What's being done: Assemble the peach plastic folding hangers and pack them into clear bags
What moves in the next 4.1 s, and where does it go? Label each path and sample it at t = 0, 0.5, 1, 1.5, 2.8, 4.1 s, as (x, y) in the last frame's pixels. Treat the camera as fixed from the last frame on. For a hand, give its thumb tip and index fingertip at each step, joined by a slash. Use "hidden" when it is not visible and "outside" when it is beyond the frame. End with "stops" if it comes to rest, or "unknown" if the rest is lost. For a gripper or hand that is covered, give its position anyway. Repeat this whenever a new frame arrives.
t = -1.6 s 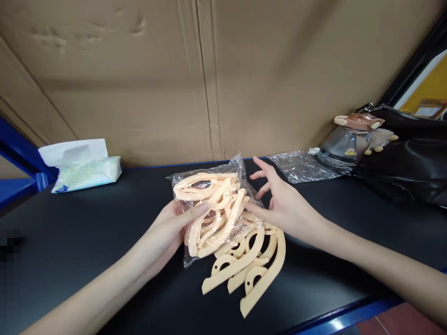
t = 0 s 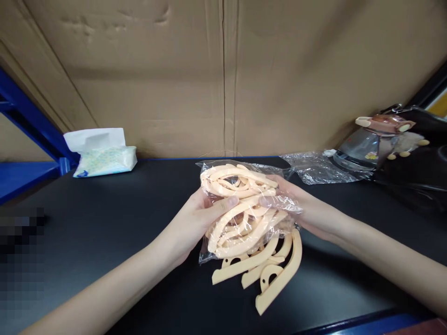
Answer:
clear plastic bag: (244, 209) (233, 208) (180, 201) (147, 146) (211, 149) (245, 141)
bunch of peach folding hangers: (241, 210) (247, 201) (246, 207) (247, 219) (250, 231) (250, 231)
left hand: (243, 197)/(243, 184) (213, 178)/(227, 177) (174, 170)/(188, 172) (109, 133)/(118, 125) (196, 166)/(196, 134) (227, 147)/(234, 131)
right hand: (257, 201)/(254, 183) (260, 191)/(257, 177) (261, 196)/(261, 189) (258, 200)/(259, 192) (267, 142)/(268, 142) (279, 119)/(278, 126)

